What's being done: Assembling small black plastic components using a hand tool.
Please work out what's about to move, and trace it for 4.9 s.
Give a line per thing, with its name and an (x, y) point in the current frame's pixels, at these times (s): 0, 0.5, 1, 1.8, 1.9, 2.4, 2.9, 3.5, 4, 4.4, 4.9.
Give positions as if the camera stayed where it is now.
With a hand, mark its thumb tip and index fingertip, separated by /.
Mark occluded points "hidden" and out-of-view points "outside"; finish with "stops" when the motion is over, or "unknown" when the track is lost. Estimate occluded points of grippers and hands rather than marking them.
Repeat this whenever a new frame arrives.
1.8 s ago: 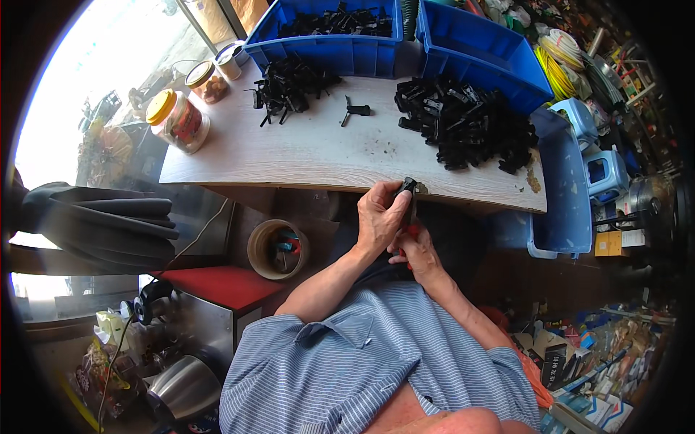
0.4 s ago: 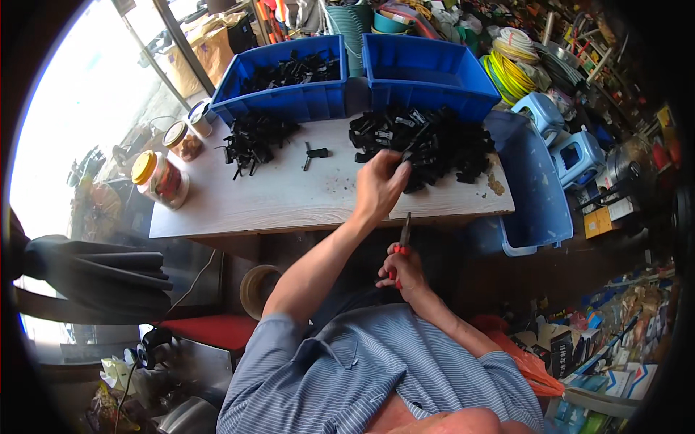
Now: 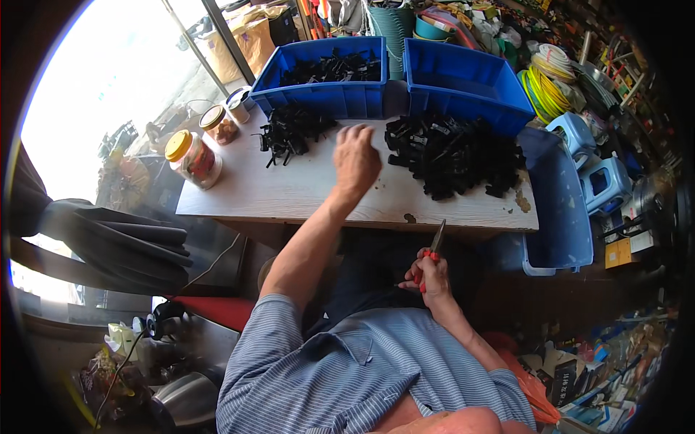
red-handled needle-nose pliers: (432, 254) (432, 252) (434, 247) (429, 248) (428, 248) (427, 252) (433, 243) (425, 248) (417, 254) (408, 254) (408, 255)
small black plastic component: (364, 160) (378, 171) (411, 247) (408, 259) (408, 260) (404, 262) (406, 255) (402, 260) (392, 222) (396, 221) (398, 221)
left hand: (373, 147)/(375, 128) (375, 183)/(373, 174) (410, 253)/(412, 233) (409, 245)/(415, 250) (408, 245)/(413, 252) (410, 248)/(410, 257) (399, 260)/(407, 243) (402, 264)/(400, 252) (391, 229)/(388, 223) (396, 226)/(392, 222) (396, 226)/(393, 223)
right hand: (421, 258)/(416, 256) (421, 252)/(417, 254) (421, 249)/(421, 245) (417, 251)/(418, 249) (415, 252)/(417, 252) (410, 254)/(415, 259) (419, 241)/(419, 245) (410, 248)/(409, 252) (404, 260)/(400, 261) (394, 260)/(391, 253) (394, 262)/(392, 251)

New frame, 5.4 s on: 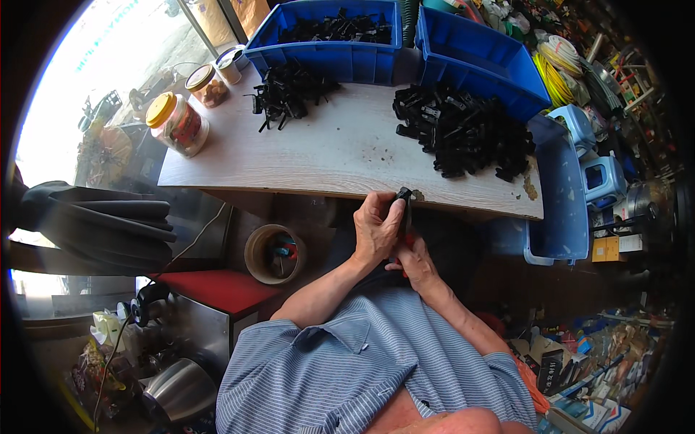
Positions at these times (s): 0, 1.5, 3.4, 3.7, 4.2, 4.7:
red-handled needle-nose pliers: (408, 233) (437, 236) stops
small black plastic component: (402, 196) (464, 102) hidden hidden hidden hidden
left hand: (400, 202)/(395, 198) (470, 111)/(462, 85) (317, 134)/(312, 119) (317, 133)/(311, 123) (309, 139)/(306, 125) (353, 112)/(351, 95)
right hand: (396, 241)/(392, 232) (426, 241)/(423, 239) (424, 236)/(419, 235) (423, 237)/(419, 236) stops

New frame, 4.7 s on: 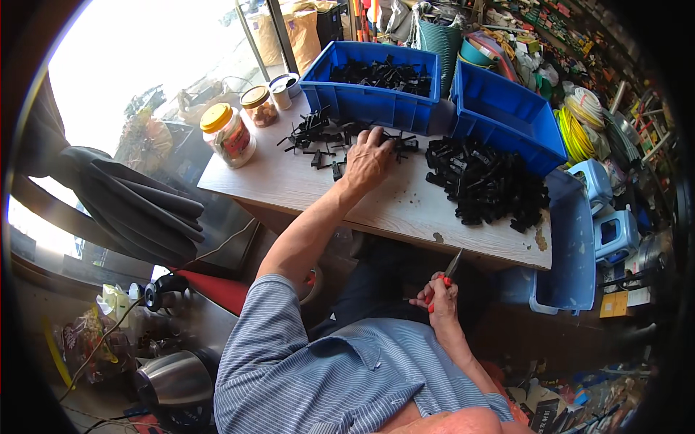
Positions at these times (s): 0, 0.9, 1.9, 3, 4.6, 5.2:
red-handled needle-nose pliers: (446, 279) (447, 276) (444, 277) (451, 267) (451, 262) (447, 267)
small black plastic component: hidden (365, 137) (404, 192) (426, 268) stops
left hand: (390, 155)/(390, 139) (374, 138)/(367, 129) (405, 201)/(401, 187) (420, 261)/(416, 242) (415, 275)/(425, 256) (420, 278)/(422, 266)
right hand: (435, 279)/(430, 279) (435, 275)/(432, 277) (432, 276)/(428, 281) (436, 267)/(437, 265) stops

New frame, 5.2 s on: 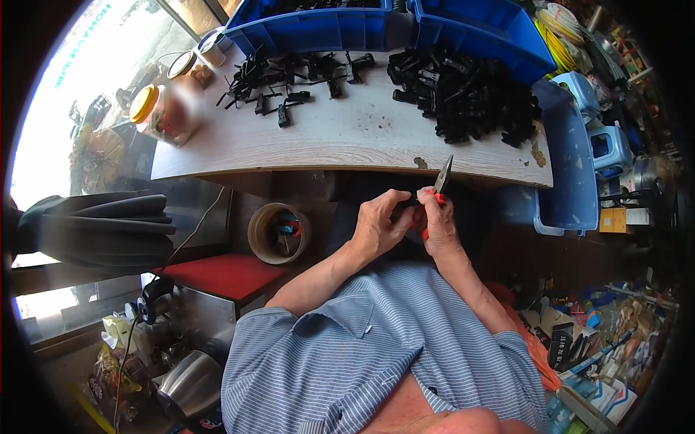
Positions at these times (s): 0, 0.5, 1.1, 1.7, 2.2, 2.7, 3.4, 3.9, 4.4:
red-handled needle-nose pliers: (437, 195) (421, 205) (418, 204) (417, 205) (417, 206) (420, 208) (437, 202) stops
small black plastic component: (408, 203) (401, 172) (408, 167) (409, 168) (409, 168) (414, 170) hidden hidden hidden
small black plastic component: (282, 115) (282, 115) (282, 115) (282, 115) (282, 115) (282, 115) (282, 115) (293, 117) (304, 119)
left hand: (409, 211)/(408, 198) (399, 180)/(397, 172) (407, 174)/(402, 168) (409, 175)/(403, 169) (408, 175)/(403, 169) (413, 179)/(408, 173) (470, 90)/(461, 62) (296, 105)/(292, 88) (299, 135)/(299, 110)
right hand: (423, 191)/(421, 198) (409, 212)/(403, 211) (403, 214)/(400, 204) (404, 214)/(400, 203) (405, 213)/(399, 202) (406, 218)/(399, 212) (426, 208)/(424, 204) stops

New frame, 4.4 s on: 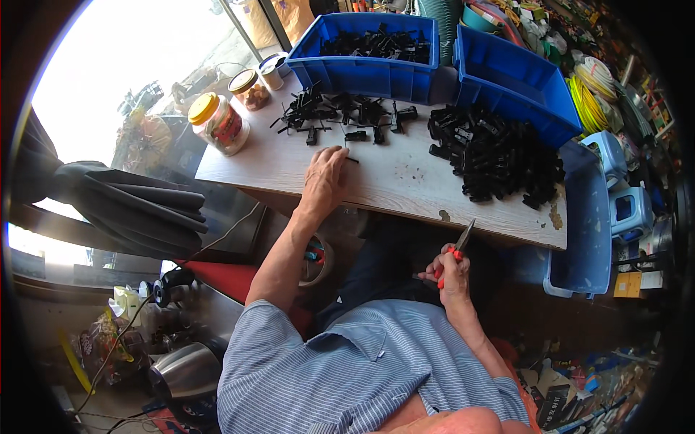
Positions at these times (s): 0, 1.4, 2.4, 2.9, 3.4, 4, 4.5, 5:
red-handled needle-nose pliers: (456, 252) (447, 255) (454, 251) (449, 255) (460, 247) (456, 249) (452, 252) (437, 255)
small black plastic component: (346, 158) (424, 226) (436, 251) (428, 255) (428, 254) (427, 255) (425, 232) (430, 219)
left hand: (340, 172)/(344, 149) (430, 225)/(426, 222) (433, 240)/(435, 248) (431, 246)/(429, 253) (425, 260)/(434, 237) (429, 265)/(429, 250) (428, 242)/(427, 229) (432, 227)/(430, 215)
right hand: (443, 254)/(441, 251) (427, 254)/(427, 250) (437, 254)/(439, 253) (433, 254)/(436, 257) (444, 242)/(444, 247) (440, 245)/(438, 253) (440, 253)/(436, 258) (424, 260)/(421, 249)

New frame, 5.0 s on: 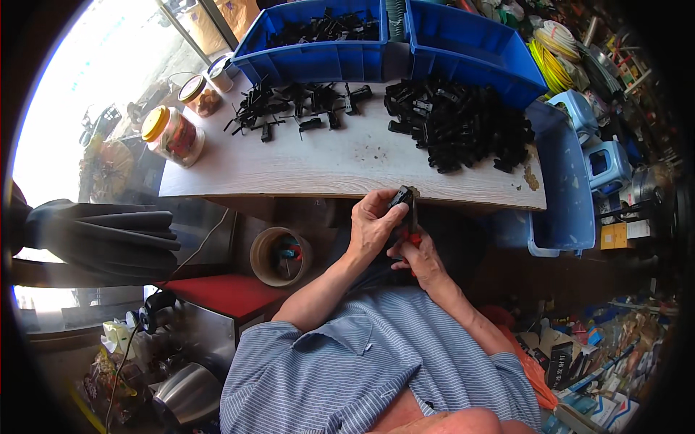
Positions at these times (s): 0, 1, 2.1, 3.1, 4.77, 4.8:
red-handled needle-nose pliers: (414, 233) (412, 234) (439, 230) (437, 228) (428, 232) (427, 230)
small black plastic component: (311, 124) (311, 124) hidden (349, 163) (407, 243) (405, 242)
left hand: (403, 206)/(400, 193) (404, 206)/(401, 197) (334, 122)/(335, 104) (350, 176)/(354, 162) (410, 226)/(413, 237) (408, 224)/(411, 233)
right hand: (400, 241)/(396, 229) (399, 242)/(395, 232) (429, 231)/(424, 232) (423, 230)/(420, 228) (412, 234)/(417, 240) (411, 231)/(416, 238)

